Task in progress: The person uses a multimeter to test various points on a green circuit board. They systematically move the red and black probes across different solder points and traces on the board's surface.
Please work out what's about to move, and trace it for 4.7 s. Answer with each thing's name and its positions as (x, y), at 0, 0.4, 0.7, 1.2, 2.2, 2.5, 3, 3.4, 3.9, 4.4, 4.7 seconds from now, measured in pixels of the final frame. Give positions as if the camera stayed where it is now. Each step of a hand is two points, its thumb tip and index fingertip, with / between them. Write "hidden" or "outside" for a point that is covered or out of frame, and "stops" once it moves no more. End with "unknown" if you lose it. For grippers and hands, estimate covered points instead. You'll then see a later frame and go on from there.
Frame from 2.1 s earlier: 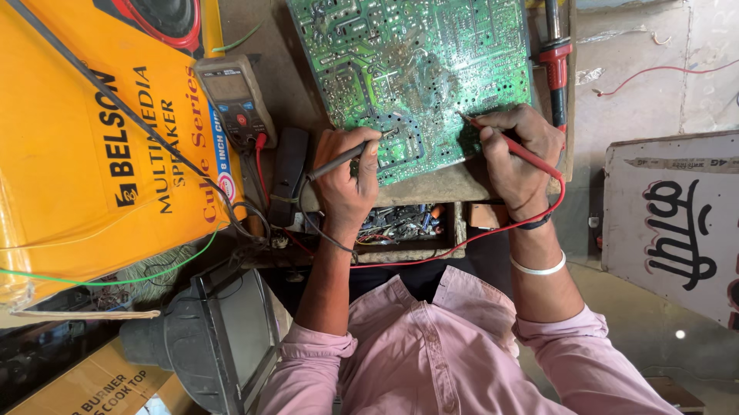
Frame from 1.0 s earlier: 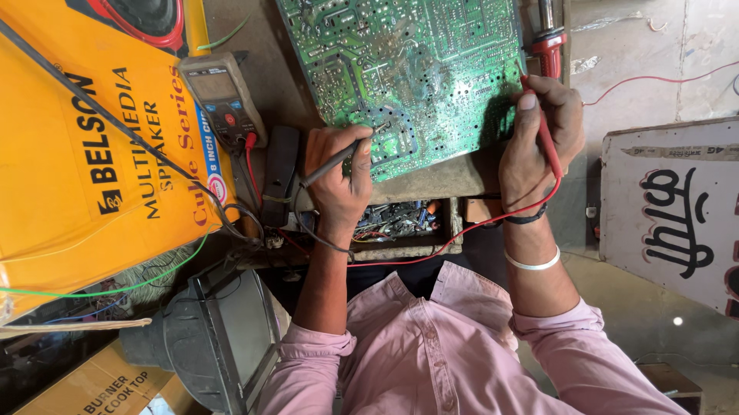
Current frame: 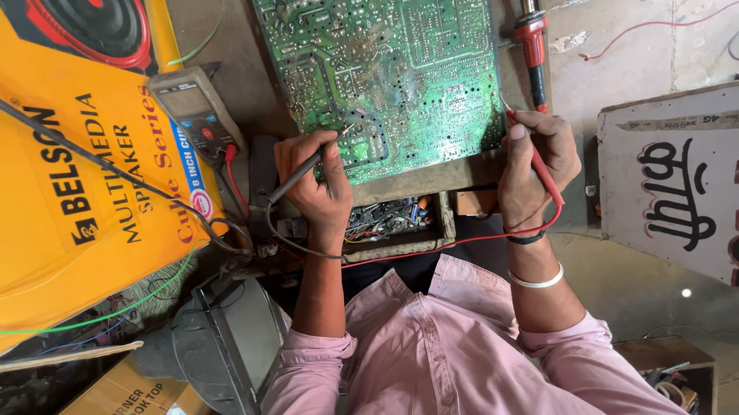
red multimeter probe: (535, 157) (530, 156) (527, 155) (522, 143) (515, 137) (515, 140) (526, 160) (522, 163) stops
right hand: (520, 122)/(521, 120) (517, 122)/(518, 118) (513, 121)/(513, 119) (514, 121)/(518, 99) (503, 121)/(508, 95) (503, 120)/(509, 95) (513, 133)/(511, 126) (505, 137)/(504, 126) (508, 134)/(507, 125) (498, 135)/(498, 125) (504, 134)/(500, 124)

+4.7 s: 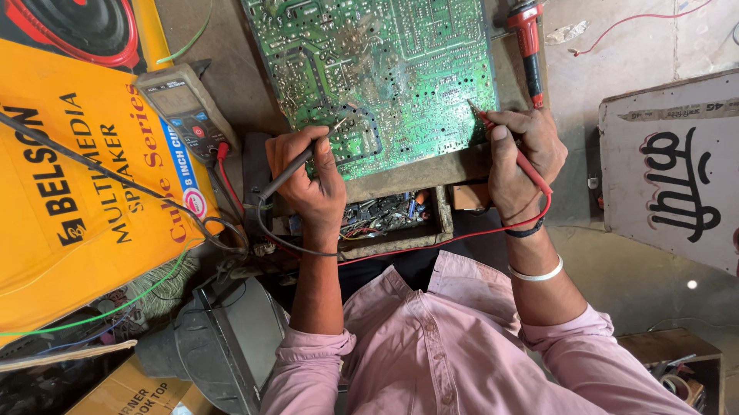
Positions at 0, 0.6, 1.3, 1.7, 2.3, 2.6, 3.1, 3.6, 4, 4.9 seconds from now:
red multimeter probe: (516, 153) (520, 155) (522, 156) (525, 156) (530, 163) stops
right hand: (500, 125)/(495, 115) (507, 125)/(500, 118) (509, 124)/(502, 118) (513, 126)/(505, 121) (517, 138)/(506, 129) (518, 131)/(506, 124) stops

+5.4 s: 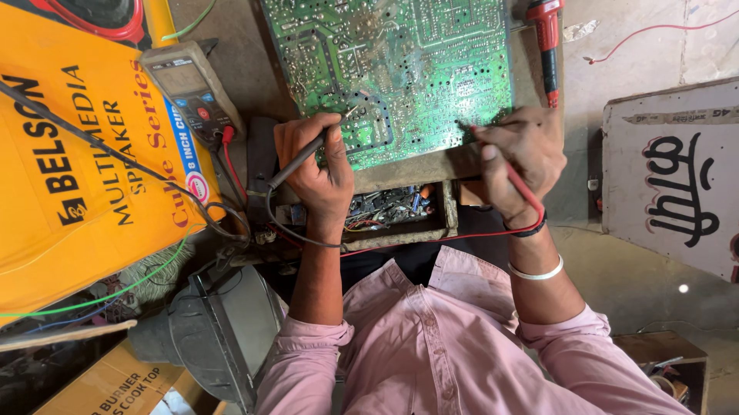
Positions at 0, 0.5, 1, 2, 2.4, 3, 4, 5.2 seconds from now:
red multimeter probe: (506, 168) (479, 160) (475, 147) (448, 154) (448, 154) (457, 154) (457, 156) (457, 137)
right hand: (483, 141)/(482, 128) (456, 146)/(468, 137) (451, 131)/(462, 126) (434, 150)/(437, 143) (437, 147)/(438, 140) (444, 143)/(448, 139) (442, 147)/(446, 144) (441, 136)/(451, 125)

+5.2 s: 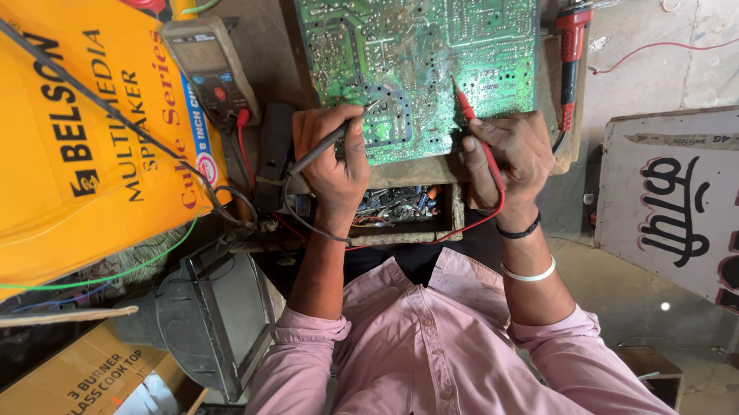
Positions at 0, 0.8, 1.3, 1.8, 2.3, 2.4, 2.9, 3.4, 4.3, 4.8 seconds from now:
red multimeter probe: (482, 139) (486, 149) (486, 156) (482, 156) (482, 153) (485, 154) (482, 156) (457, 173) (459, 168) (455, 162)
right hand: (465, 137)/(476, 126) (477, 142)/(482, 135) (476, 148)/(481, 142) (471, 149)/(474, 140) (474, 144)/(476, 140) (475, 145)/(478, 140) (473, 150)/(474, 144) (443, 174)/(443, 163) (449, 167)/(447, 157) (444, 159)/(442, 150)

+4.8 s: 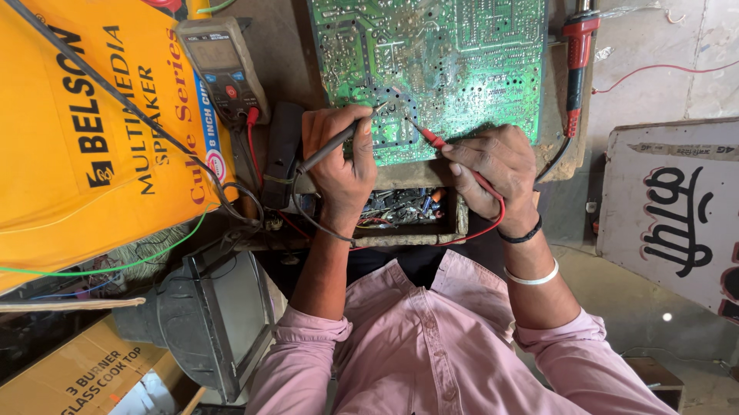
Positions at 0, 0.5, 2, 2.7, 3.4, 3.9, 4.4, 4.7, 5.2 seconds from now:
red multimeter probe: (461, 163) (454, 164) (460, 174) (485, 185) (494, 165) (491, 181) stops
right hand: (450, 160)/(448, 151) (443, 166)/(438, 153) (444, 172)/(445, 163) (472, 178)/(470, 170) (514, 177)/(485, 132) (467, 156)/(472, 148) stops

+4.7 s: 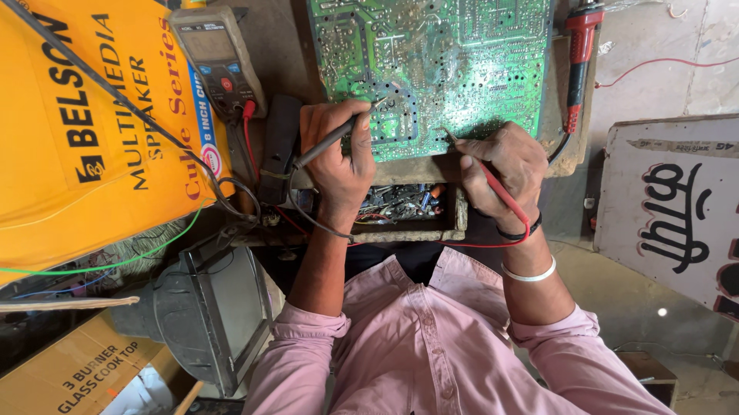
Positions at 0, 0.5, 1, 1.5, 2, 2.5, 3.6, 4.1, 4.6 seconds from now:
red multimeter probe: (488, 176) (494, 177) (492, 173) (496, 177) (497, 177) (488, 184) (492, 178) (487, 183) (472, 176)
right hand: (466, 157)/(467, 148) (468, 154)/(470, 145) (468, 153)/(468, 144) (469, 154)/(469, 146) (468, 153)/(469, 148) (464, 159)/(464, 152) (468, 153)/(468, 147) (458, 158)/(460, 151) (445, 166)/(456, 152)

